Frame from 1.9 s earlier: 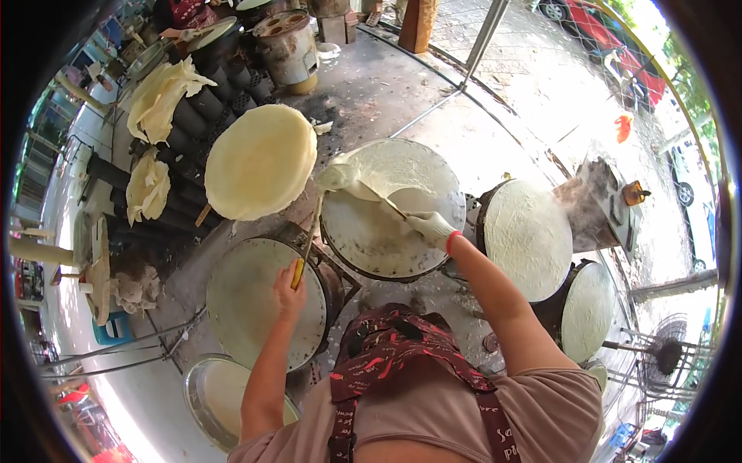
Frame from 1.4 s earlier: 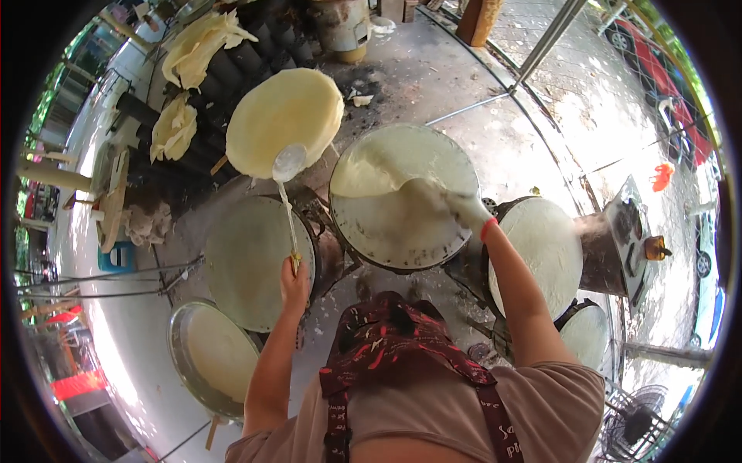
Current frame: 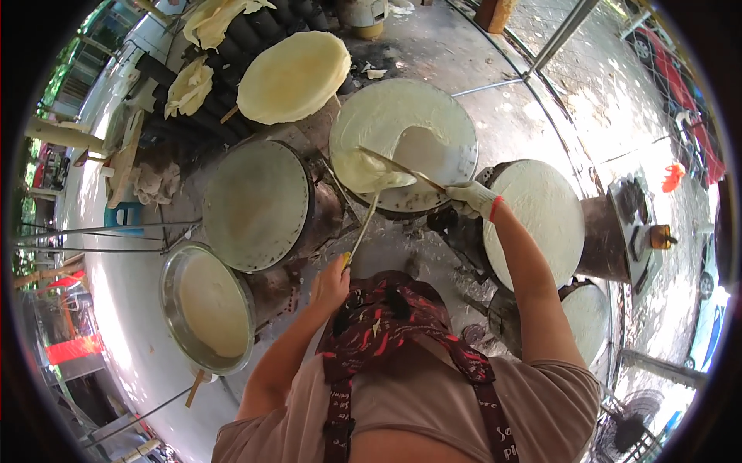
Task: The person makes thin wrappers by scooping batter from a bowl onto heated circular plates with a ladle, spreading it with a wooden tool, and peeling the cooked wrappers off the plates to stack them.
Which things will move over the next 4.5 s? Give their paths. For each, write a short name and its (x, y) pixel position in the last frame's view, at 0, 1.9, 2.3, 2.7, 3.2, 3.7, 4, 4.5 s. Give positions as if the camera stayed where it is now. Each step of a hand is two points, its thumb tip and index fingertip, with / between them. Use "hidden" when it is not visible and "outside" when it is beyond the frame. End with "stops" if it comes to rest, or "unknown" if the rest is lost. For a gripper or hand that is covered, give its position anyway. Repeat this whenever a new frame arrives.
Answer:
long-handled metal ladle: (369, 218) (279, 248) (294, 234) (295, 229) (330, 228) (344, 241) (350, 197) (346, 192)
wooden spreader stick: (412, 174) (434, 214) (444, 210) (440, 206) (446, 187) (441, 163) (439, 186) (462, 192)
left hand: (347, 271)/(342, 258) (299, 311)/(300, 301) (309, 299)/(310, 290) (300, 289)/(301, 278) (323, 280)/(328, 274) (341, 277)/(342, 278) (360, 236)/(357, 238) (340, 252)/(342, 252)
right hand: (452, 190)/(449, 195) (438, 235)/(439, 233) (452, 239)/(452, 234) (438, 207)/(440, 196) (446, 197)/(448, 192) (449, 173)/(446, 171) (457, 206)/(449, 207) (468, 208)/(463, 198)

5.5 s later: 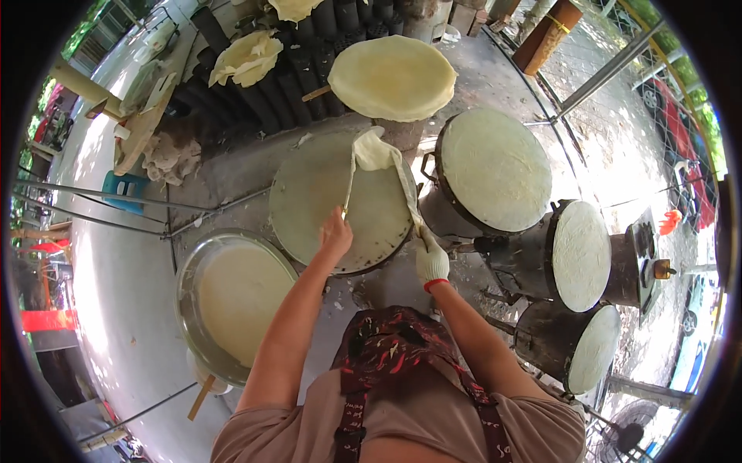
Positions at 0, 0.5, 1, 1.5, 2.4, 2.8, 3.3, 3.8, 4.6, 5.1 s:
long-handled metal ladle: (351, 179) (312, 176) (290, 192) (264, 224) (239, 324) (253, 341) (267, 350) (255, 360) (249, 371) (286, 352)
wooden spreader stick: (413, 208) (372, 207) (391, 195) (352, 193) (363, 217) (376, 222) (385, 177) (356, 300) (361, 285) (414, 254)
left hand: (346, 222)/(338, 209) (298, 221)/(294, 201) (259, 250)/(263, 223) (257, 287)/(252, 265) (279, 345)/(276, 338) (298, 359)/(292, 352) (309, 368)/(303, 361) (281, 388)/(280, 378) (274, 406)/(275, 397) (318, 386)/(319, 377)
right hand: (420, 241)/(422, 229) (377, 208)/(382, 203) (381, 205)/(380, 202) (359, 204)/(360, 199) (391, 213)/(396, 219) (405, 209)/(408, 214) (391, 179)/(391, 183) (353, 298)/(354, 304) (362, 299)/(362, 296) (420, 263)/(420, 261)

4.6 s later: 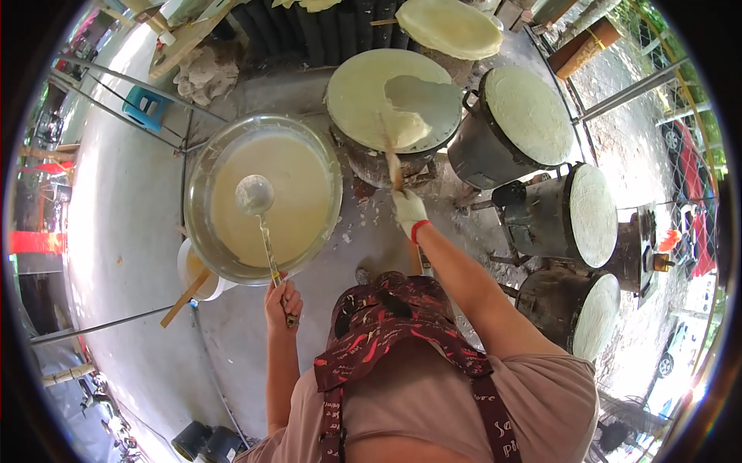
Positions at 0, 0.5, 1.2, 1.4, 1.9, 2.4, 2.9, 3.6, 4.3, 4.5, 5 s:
long-handled metal ladle: (264, 235) (323, 200) (360, 174) (356, 167) (348, 168) (378, 162) (392, 173) (389, 136) (535, 285) (561, 340) (557, 378)
wooden spreader stick: (397, 179) (451, 159) (454, 126) (445, 94) (462, 138) (431, 114) (431, 105) (431, 146) (532, 379) (513, 443) (533, 455)
thin round wrapper: hidden hidden hidden hidden hidden hidden hidden hidden (554, 417) (551, 417) (552, 433)
left hand: (281, 285)/(284, 275) (348, 250)/(350, 241) (382, 227)/(382, 217) (377, 225)/(377, 215) (364, 219)/(364, 210) (396, 211)/(394, 204) (409, 209)/(409, 217) (398, 181)/(398, 189) (508, 298)/(508, 298) (543, 345)/(542, 345) (545, 378)/(543, 378)
right hand: (395, 192)/(395, 193) (456, 165)/(453, 170) (466, 140)/(464, 141) (453, 107)/(451, 104) (454, 140)/(452, 136) (440, 120)/(435, 116) (440, 111)/(434, 109) (449, 163)/(444, 156) (532, 375)/(529, 372) (515, 439)/(509, 436) (531, 449)/(531, 448)

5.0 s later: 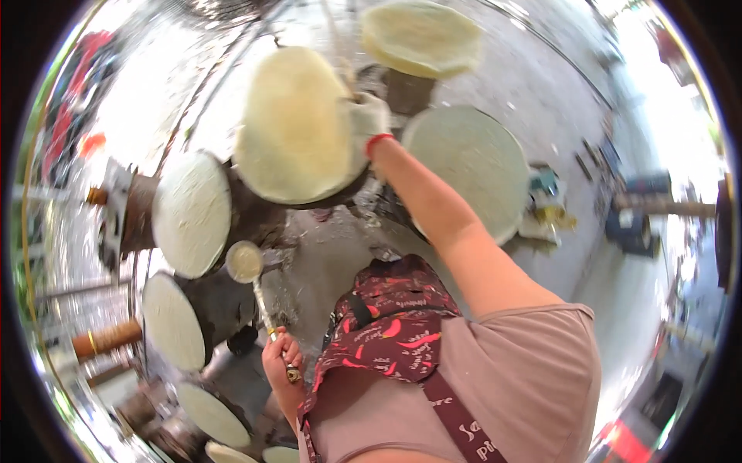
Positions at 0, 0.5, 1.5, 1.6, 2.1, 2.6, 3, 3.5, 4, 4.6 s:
long-handled metal ladle: (260, 299) (289, 274) (291, 289) (290, 292) (278, 307) (284, 296) (283, 285) (291, 249) (268, 262) (275, 289)
wooden spreader stick: (350, 83) (516, 213) (507, 214) (500, 210) (510, 181) (524, 139) (548, 59) outside (430, 65) (427, 75)
thin round wrapper: (297, 127) (454, 179) (454, 172) (451, 164) (447, 150) (453, 130) (477, 109) (490, 6) (417, 36) (417, 36)
left hand: (279, 335)/(282, 328) (290, 311)/(295, 307) (292, 322)/(299, 317) (291, 323)/(298, 319) (285, 334)/(290, 329) (291, 323)/(294, 320) (294, 307)/(297, 303) (306, 272)/(309, 268) (283, 292)/(289, 286) (295, 317)/(299, 309)
right hand: (347, 103)/(346, 100) (512, 201)/(513, 200) (502, 198)/(501, 198) (507, 182)/(505, 182) (516, 147)/(516, 153) (512, 109)/(513, 107) (527, 62)/(532, 70) outside (449, 62)/(448, 60) (438, 78)/(441, 71)

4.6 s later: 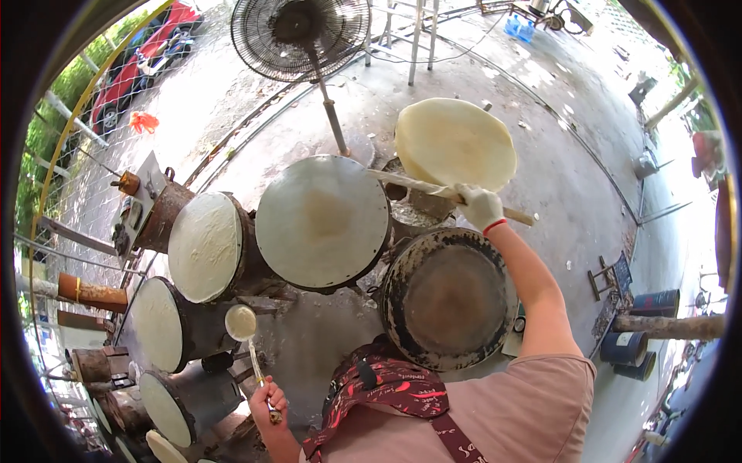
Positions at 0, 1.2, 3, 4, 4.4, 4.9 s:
long-handled metal ladle: (253, 354) outside outside outside (479, 352) (471, 287)
wooden spreader stick: (446, 193) outside outside (400, 420) (493, 350) (486, 340)
left hand: (263, 383)/(269, 377) outside outside outside (460, 404)/(453, 403) (434, 320)/(434, 311)
right hand: (456, 199)/(462, 191) outside outside (442, 425)/(430, 415) (494, 367)/(494, 353) (476, 357)/(484, 349)

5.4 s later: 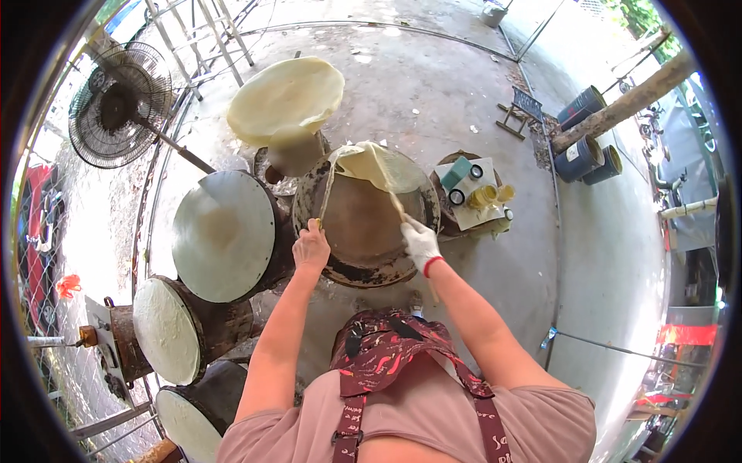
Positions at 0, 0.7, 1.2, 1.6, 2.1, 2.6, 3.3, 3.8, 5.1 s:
long-handled metal ladle: (330, 183) (301, 239) (284, 247) (282, 275) (317, 294) (357, 303) (316, 320) (255, 396) (387, 357)
wooden spreader stick: (402, 214) (381, 208) (392, 197) (369, 209) (387, 229) (401, 199) (430, 256) (358, 308) (425, 229)
left hand: (322, 234)/(315, 226) (280, 299)/(281, 276) (310, 308)/(303, 301) (326, 317)/(322, 315) (360, 340)/(348, 337) (391, 354)/(379, 350) (352, 373)/(340, 366) (298, 431)/(297, 425) (419, 395)/(417, 382)
right hand: (406, 227)/(404, 220) (405, 228)/(401, 222) (401, 204)/(397, 195) (384, 213)/(377, 212) (411, 223)/(407, 228) (408, 204)/(404, 204) (436, 268)/(427, 260) (354, 309)/(355, 304) (439, 248)/(438, 247)

